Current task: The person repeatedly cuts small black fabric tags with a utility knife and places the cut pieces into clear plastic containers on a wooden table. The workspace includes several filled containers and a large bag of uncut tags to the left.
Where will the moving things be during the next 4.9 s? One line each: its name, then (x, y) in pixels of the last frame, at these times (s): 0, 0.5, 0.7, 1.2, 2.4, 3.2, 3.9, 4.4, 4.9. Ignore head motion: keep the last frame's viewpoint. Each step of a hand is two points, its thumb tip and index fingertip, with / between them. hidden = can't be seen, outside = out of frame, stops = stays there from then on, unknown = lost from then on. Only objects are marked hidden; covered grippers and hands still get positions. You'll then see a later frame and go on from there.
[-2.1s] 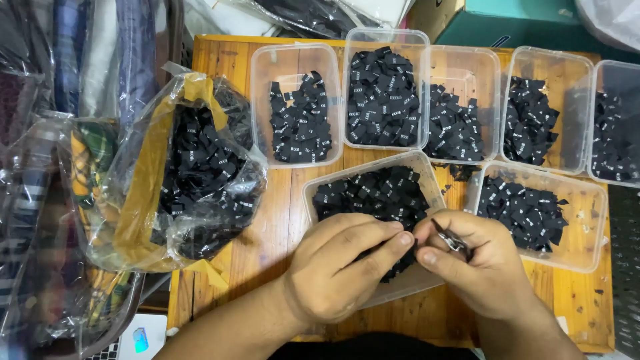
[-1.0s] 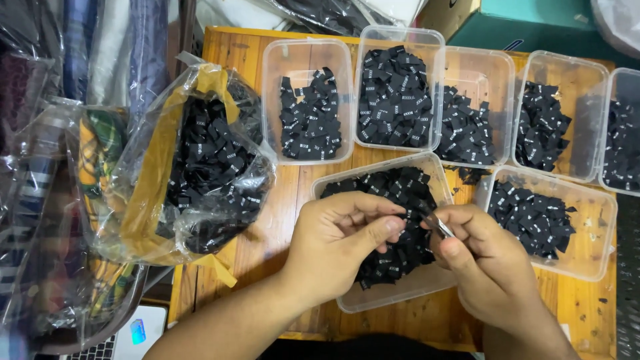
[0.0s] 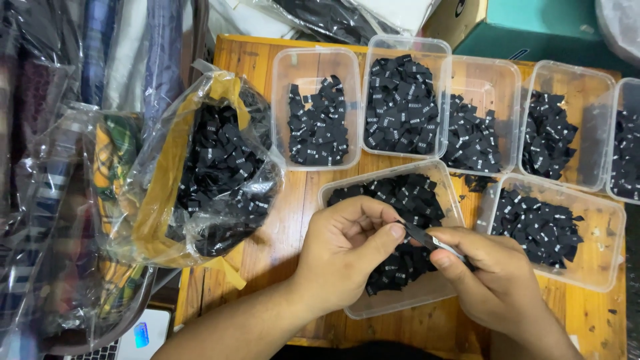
metal thread snips: (438, 243) (438, 242) (437, 241) (439, 240) (483, 230) (457, 243) (440, 234) (425, 247) (421, 249)
small black fabric tag: (406, 226) (408, 226) (407, 226) (410, 229) (452, 226) (417, 243) (402, 218) (402, 231) (400, 232)
left hand: (403, 227)/(403, 229) (404, 228)/(403, 231) (403, 228)/(404, 231) (403, 230)/(404, 227) (416, 270)/(447, 222) (412, 244)/(415, 229) (391, 224)/(393, 211) (393, 233)/(393, 228) (391, 233)/(394, 230)
right hand: (436, 254)/(427, 237) (435, 253)/(424, 236) (433, 252)/(422, 238) (443, 252)/(424, 243) (461, 249)/(449, 235) (427, 254)/(424, 246) (446, 252)/(422, 256) (427, 259)/(418, 271) (423, 261)/(412, 264)

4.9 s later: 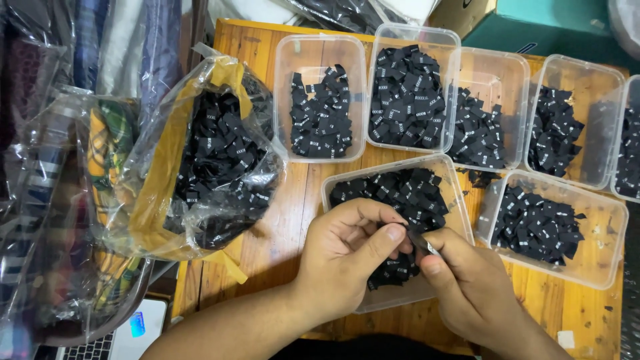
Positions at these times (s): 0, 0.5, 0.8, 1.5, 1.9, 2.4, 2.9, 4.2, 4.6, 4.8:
metal thread snips: (427, 246) (428, 246) (428, 246) (428, 244) (461, 239) (505, 220) (555, 183) (541, 198) (614, 178) (564, 196)
small black fabric tag: (409, 229) (411, 233) (410, 232) (411, 233) (426, 245) (450, 232) (508, 178) hidden hidden hidden
left hand: (399, 230)/(402, 227) (403, 238)/(404, 230) (403, 239)/(403, 230) (401, 236)/(402, 230) (421, 250)/(424, 236) (410, 236)/(409, 221) (395, 207)/(399, 190) (406, 204)/(413, 198) (408, 200)/(411, 199) (410, 206)/(413, 203)
right hand: (429, 258)/(417, 261) (430, 259)/(415, 259) (428, 259)/(411, 257) (433, 256)/(420, 262) (440, 256)/(435, 245) (471, 237)/(464, 237) (521, 173)/(516, 179) (512, 189)/(506, 197) (591, 167)/(583, 158) (537, 177)/(542, 160)

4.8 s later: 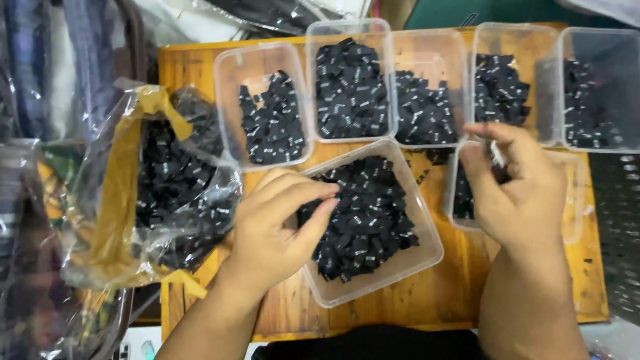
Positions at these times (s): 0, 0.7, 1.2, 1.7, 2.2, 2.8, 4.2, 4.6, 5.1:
metal thread snips: (497, 160) (383, 216) (422, 209) (407, 213) (384, 213) (372, 222) (367, 228) (370, 228) (373, 228)
small black fabric tag: hidden hidden (377, 216) (360, 228) (336, 214) (323, 212) (323, 220) stops
left hand: (335, 196)/(337, 193) (287, 178)/(289, 169) (317, 213)/(313, 188) (350, 236)/(354, 225) (327, 222)/(313, 220) (317, 215)/(313, 209) (320, 223)/(302, 198) stops
right hand: (469, 146)/(472, 128) (413, 202)/(382, 199) (387, 219)/(389, 222) (369, 232)/(370, 231) (392, 218)/(364, 217) (370, 236)/(363, 210) (366, 243)/(360, 219) (370, 239)/(367, 220) (375, 241)/(369, 218)

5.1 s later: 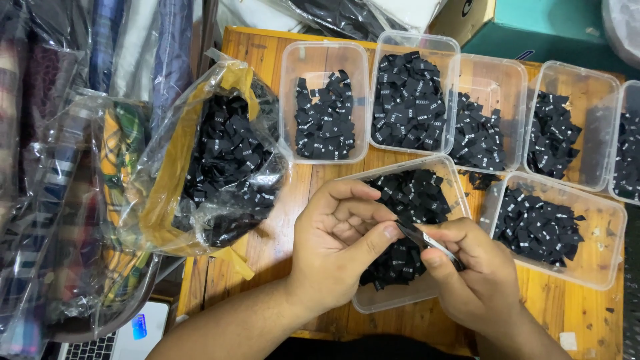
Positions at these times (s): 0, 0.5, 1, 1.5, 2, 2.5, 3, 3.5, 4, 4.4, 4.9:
metal thread snips: (427, 240) (427, 239) (428, 238) (428, 239) (432, 238) (477, 215) (478, 223) (452, 235) (429, 232) (423, 235) (421, 240)
small black fabric tag: (400, 225) (401, 224) (401, 223) (403, 224) (406, 223) (439, 209) (442, 209) (420, 244) (401, 214) (400, 219) (403, 225)
left hand: (394, 229)/(375, 198) (394, 229)/(375, 198) (394, 227)/(374, 197) (394, 227)/(375, 197) (396, 227)/(375, 200) (408, 252)/(427, 208) (418, 262)/(431, 202) (414, 244)/(420, 238) (393, 224)/(396, 204) (393, 223)/(392, 214) (396, 229)/(396, 221)
right hand: (429, 253)/(423, 230) (428, 253)/(424, 230) (427, 253)/(423, 227) (427, 250)/(425, 227) (435, 251)/(428, 232) (486, 241)/(442, 206) (442, 234)/(439, 240) (424, 247)/(425, 246) (439, 245)/(411, 247) (426, 249)/(413, 252) (424, 253)/(410, 252)

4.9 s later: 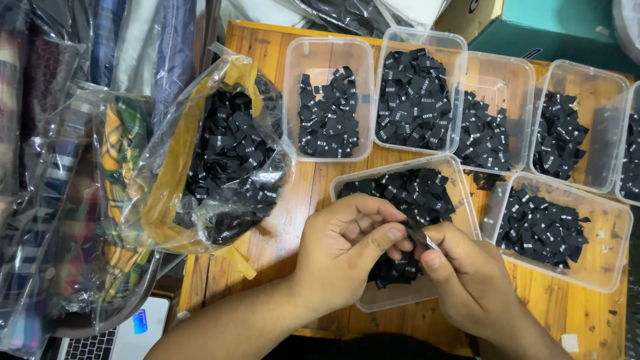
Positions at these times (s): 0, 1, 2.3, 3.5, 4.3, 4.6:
metal thread snips: (426, 240) (429, 243) (430, 244) (427, 240) (440, 232) (462, 226)
left hand: (402, 229)/(401, 221) (404, 233)/(403, 225) (405, 235)/(406, 226) (405, 235)/(401, 202) (402, 233)/(397, 214) (397, 226)/(404, 206)
right hand: (429, 253)/(414, 252) (428, 255)/(413, 254) (428, 255)/(419, 256) (432, 252)/(421, 256) (445, 243)/(429, 253) (438, 234)/(435, 225)

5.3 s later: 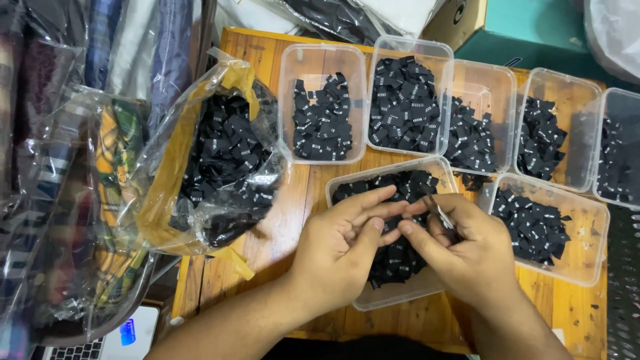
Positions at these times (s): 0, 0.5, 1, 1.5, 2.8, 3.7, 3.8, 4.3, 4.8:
metal thread snips: (443, 218) (448, 205) (489, 137) (500, 130) (501, 126) (442, 114) (417, 118) (420, 149) (474, 153)
small black fabric tag: (404, 219) (410, 207) (444, 148) (458, 137) (467, 122) (415, 125) hidden hidden hidden
small black fabric tag: hidden hidden hidden hidden hidden hidden hidden (371, 159) (370, 145)
left hand: (383, 222)/(395, 189) (380, 229)/(394, 182) (368, 212)/(387, 205) (402, 220)/(396, 230) (392, 205)/(400, 200) (392, 215)/(390, 218) (396, 219)/(393, 226) (365, 162)/(357, 156) (358, 156)/(364, 146)
right hand: (408, 224)/(416, 212) (418, 215)/(418, 207) (452, 148)/(457, 151) (467, 141)/(472, 139) (478, 122)/(472, 116) (415, 130)/(417, 128) (387, 133)/(390, 127) (378, 169)/(380, 160) (434, 157)/(430, 132)

